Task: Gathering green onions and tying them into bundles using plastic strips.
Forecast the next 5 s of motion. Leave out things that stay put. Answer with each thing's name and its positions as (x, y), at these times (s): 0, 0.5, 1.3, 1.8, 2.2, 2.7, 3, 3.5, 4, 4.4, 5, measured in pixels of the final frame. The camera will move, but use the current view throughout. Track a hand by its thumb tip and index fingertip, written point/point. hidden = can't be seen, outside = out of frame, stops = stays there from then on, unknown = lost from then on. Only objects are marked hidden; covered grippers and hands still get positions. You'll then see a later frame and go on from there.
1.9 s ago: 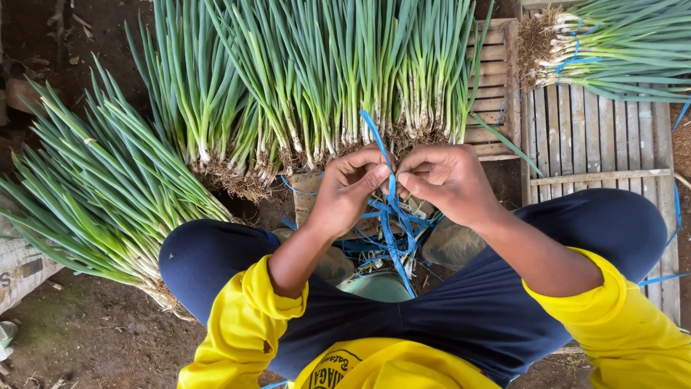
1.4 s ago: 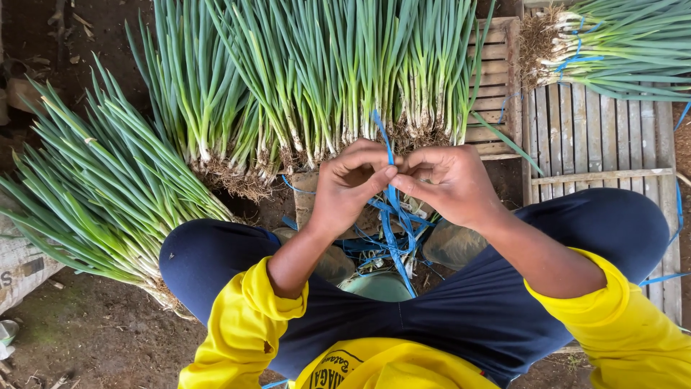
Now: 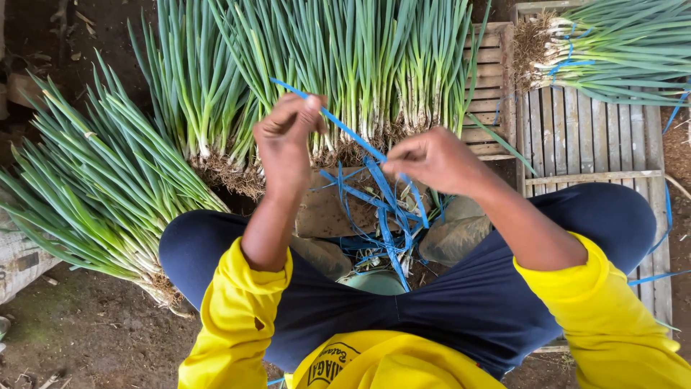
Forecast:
blue plastic strip: (362, 143) (403, 180) (405, 110) (408, 109) (437, 95) (457, 65) (370, 137) (399, 118) (412, 100) stops
bunch of green onions: hidden hidden (429, 56) (429, 56) (424, 55) (426, 4) (320, 52) (330, 55) (355, 70) (362, 76) (341, 82)
left hand: (316, 101)/(325, 109) (404, 181)/(411, 179) (341, 112)/(352, 101) (351, 103)/(358, 96) (350, 101)/(355, 95) (367, 100)/(379, 101) (358, 102)/(332, 85) (357, 117)/(329, 88) (359, 114)/(332, 95) (365, 126)/(336, 103) (363, 132)/(328, 93)
right hand: (390, 169)/(386, 167) (407, 112)/(379, 121) (407, 121)/(436, 108) (409, 127)/(429, 116) (412, 93)/(423, 104) (442, 94)/(444, 91) (366, 169)/(375, 145) (445, 109)/(442, 89) (377, 134)/(384, 123) (371, 136)/(383, 129) (378, 133)/(380, 124)

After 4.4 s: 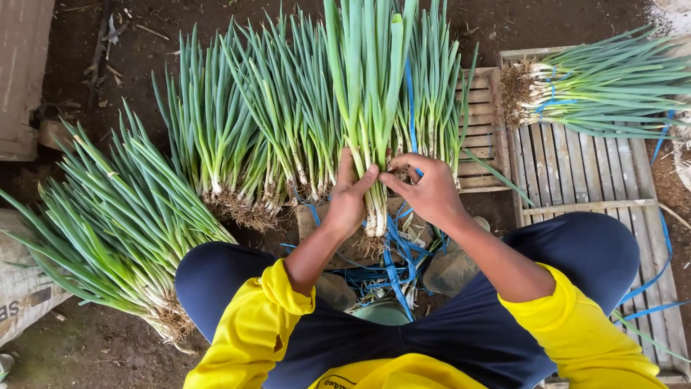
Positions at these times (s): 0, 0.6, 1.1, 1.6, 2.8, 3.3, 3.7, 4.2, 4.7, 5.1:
bunch of green onions: (369, 121) (350, 126) (347, 127) (339, 131) (391, 134) (392, 136) (395, 139) (386, 133) (364, 109) (352, 121)
right hand: (379, 174)/(390, 168) (386, 172)/(387, 164) (383, 180)/(384, 169) (384, 177)/(387, 171) (383, 186)/(411, 195) (383, 189)/(412, 197) (385, 191)/(414, 196) (376, 191)/(407, 194) (379, 201)/(406, 200) (392, 176)/(391, 158)

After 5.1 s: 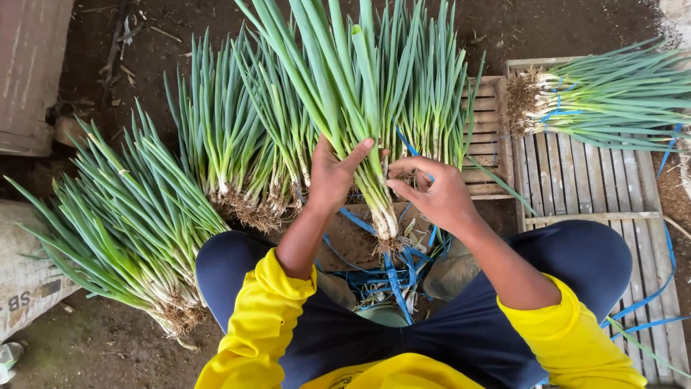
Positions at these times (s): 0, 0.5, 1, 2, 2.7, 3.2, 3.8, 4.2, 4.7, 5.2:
blue plastic strip: (412, 151) (404, 166) (399, 164) (392, 203) (399, 141) (401, 147) (400, 140) (397, 137) (419, 149) (401, 146)
bunch of green onions: (351, 128) (348, 130) (350, 128) (361, 170) (341, 126) (347, 130) (341, 136) (347, 131) (340, 137) (325, 130)
left hand: (361, 148)/(343, 133) (367, 152)/(346, 133) (367, 157)/(348, 137) (333, 172)/(335, 128) (368, 137)/(372, 131) (368, 150)/(391, 154) (365, 152)/(382, 143) (361, 159)/(375, 163) (355, 150)/(367, 136) (348, 140)/(365, 151)
right hand: (386, 182)/(386, 165) (382, 184)/(387, 177) (386, 184)/(389, 180) (365, 217)/(390, 215) (387, 164)/(384, 160) (382, 165)/(384, 161) (386, 170)/(388, 166) (385, 169)/(385, 169) (395, 165)/(392, 160) (380, 181)/(386, 180)

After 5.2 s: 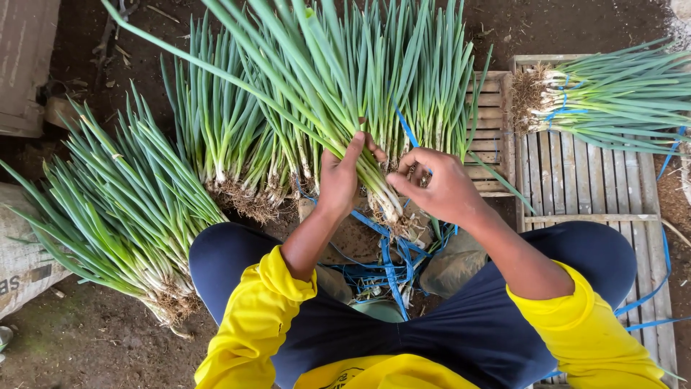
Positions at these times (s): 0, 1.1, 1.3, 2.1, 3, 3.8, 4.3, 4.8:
blue plastic strip: (413, 140) (427, 167) (407, 147) (444, 147) (452, 149) (449, 132) (421, 149) (406, 164)
bunch of green onions: (335, 121) (381, 112) (373, 113) (369, 109) (400, 125) (389, 128) (376, 127) (366, 123)
left hand: (359, 133)/(376, 145) (376, 154)/(354, 129) (381, 154)/(358, 128) (375, 155)/(390, 142) (405, 181)/(395, 141) (394, 167)/(380, 133) (376, 163)/(361, 130) (368, 157)/(351, 131)
right hand: (390, 177)/(396, 175) (401, 163)/(406, 170) (385, 179)/(394, 166) (413, 152)/(412, 144) (416, 146)/(419, 142) (420, 141)/(420, 139) (401, 171)/(402, 172) (394, 189)/(394, 188)

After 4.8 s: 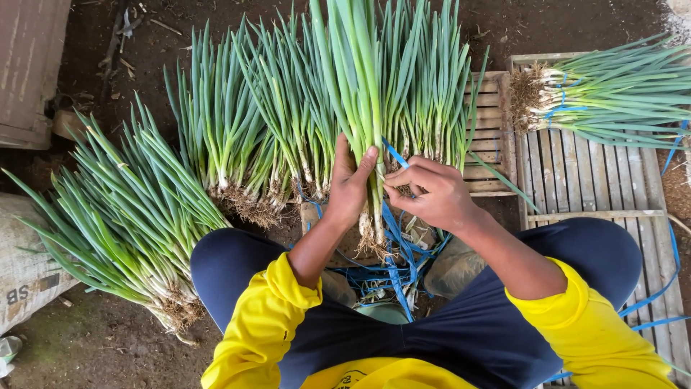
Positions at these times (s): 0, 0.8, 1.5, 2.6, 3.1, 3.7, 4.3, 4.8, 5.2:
blue plastic strip: (402, 162) (375, 209) (382, 210) (368, 227) (371, 226) (368, 226) (374, 199) (380, 205) (379, 207)
bunch of green onions: (362, 124) (293, 114) (321, 115) (331, 120) (321, 119) (306, 116) (341, 122) (353, 126) (348, 124)
left hand: (365, 158)/(348, 133) (293, 109)/(286, 87) (327, 131)/(311, 101) (340, 131)/(321, 100) (331, 131)/(324, 108) (320, 119)/(288, 96) (356, 141)/(347, 107) (364, 150)/(362, 124) (358, 139)/(362, 132)
right hand: (391, 188)/(391, 186) (380, 243)/(379, 243) (365, 232)/(368, 222) (374, 250)/(360, 251) (369, 256)/(372, 269) (383, 240)/(379, 235) (373, 223)/(378, 227) (368, 237)/(369, 229) (373, 235)/(358, 226)

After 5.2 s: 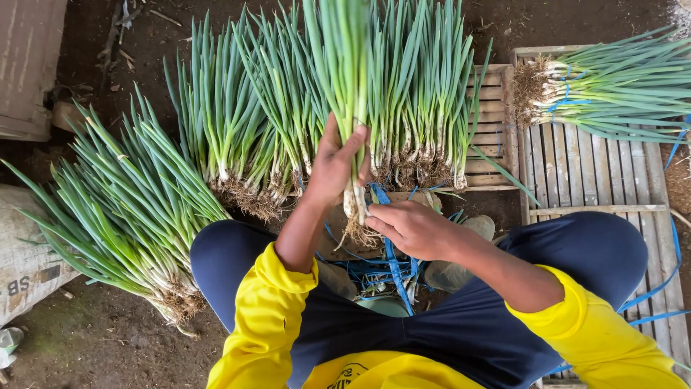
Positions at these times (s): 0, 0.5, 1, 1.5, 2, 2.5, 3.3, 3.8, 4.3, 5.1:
blue plastic strip: (380, 198) (379, 201) (340, 267) (375, 235) (401, 168) (412, 163) (414, 164) hidden hidden hidden
bunch of green onions: (349, 113) (346, 120) (289, 98) (328, 103) (356, 100) (369, 110) (371, 112) (362, 115) (430, 117) (239, 58)
left hand: (359, 129)/(363, 121) (358, 133)/(361, 133) (306, 108)/(306, 100) (318, 115)/(341, 103) (359, 132)/(364, 109) (361, 139)/(352, 104) (366, 155)/(355, 127) (379, 153)/(345, 131) (423, 197)/(412, 162) (274, 79)/(272, 82)
right hand: (374, 226)/(359, 218) (367, 233)/(363, 231) (351, 314)/(359, 316) (377, 253)/(387, 252) (370, 180)/(383, 157) (386, 157)/(394, 171) (387, 157)/(390, 153) (374, 183)/(385, 150) (398, 140)/(435, 161) (358, 173)/(362, 180)

